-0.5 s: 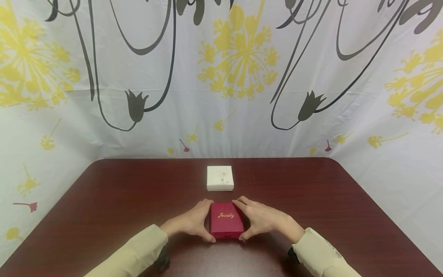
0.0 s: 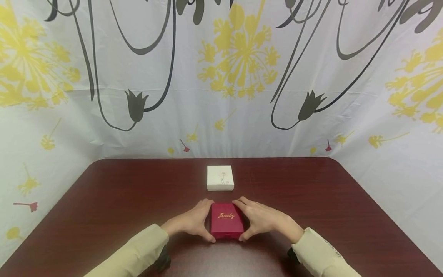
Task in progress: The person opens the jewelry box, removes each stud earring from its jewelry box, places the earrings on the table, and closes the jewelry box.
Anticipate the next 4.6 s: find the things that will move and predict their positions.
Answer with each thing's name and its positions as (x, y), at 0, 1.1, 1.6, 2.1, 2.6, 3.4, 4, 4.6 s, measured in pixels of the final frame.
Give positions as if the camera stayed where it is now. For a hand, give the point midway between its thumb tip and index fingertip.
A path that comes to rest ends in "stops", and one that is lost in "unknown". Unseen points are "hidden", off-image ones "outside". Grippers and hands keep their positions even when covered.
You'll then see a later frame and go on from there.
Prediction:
red jewelry box with gold lettering: (226, 219) (227, 220) (227, 219) (219, 218) (203, 211) (182, 193) (180, 186) (178, 184)
left hand: (220, 224) (220, 223) (221, 221) (214, 219) (200, 213) (178, 196) (177, 191) (177, 191)
right hand: (239, 221) (240, 220) (240, 220) (232, 217) (217, 210) (196, 192) (195, 188) (194, 188)

